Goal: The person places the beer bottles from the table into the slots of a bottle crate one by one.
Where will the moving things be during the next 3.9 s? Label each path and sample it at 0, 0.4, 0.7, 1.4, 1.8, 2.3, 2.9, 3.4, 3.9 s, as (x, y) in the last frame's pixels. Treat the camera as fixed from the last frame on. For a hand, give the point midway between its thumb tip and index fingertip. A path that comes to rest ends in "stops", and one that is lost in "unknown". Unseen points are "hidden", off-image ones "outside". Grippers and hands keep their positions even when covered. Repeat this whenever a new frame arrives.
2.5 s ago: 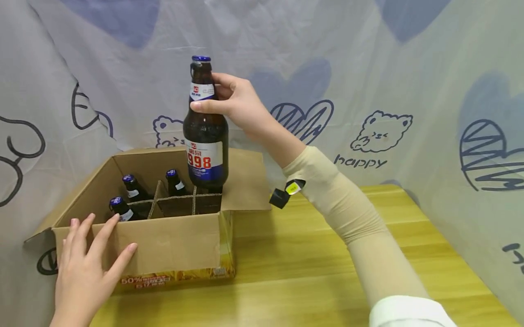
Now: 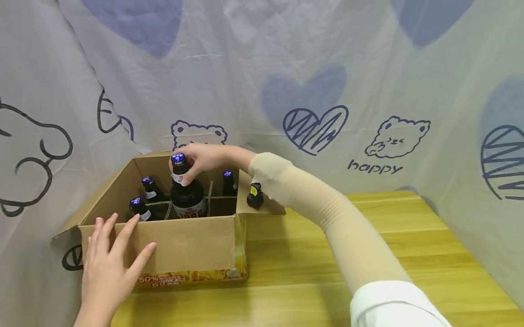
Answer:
brown beer bottle with blue cap: (187, 193) (192, 197) (192, 197) (192, 200) (192, 203) (192, 205) (193, 207) (189, 211) (189, 211)
right hand: (180, 178) (187, 179) (186, 175) (185, 174) (188, 182) (189, 185) (187, 194) (190, 174) (227, 169)

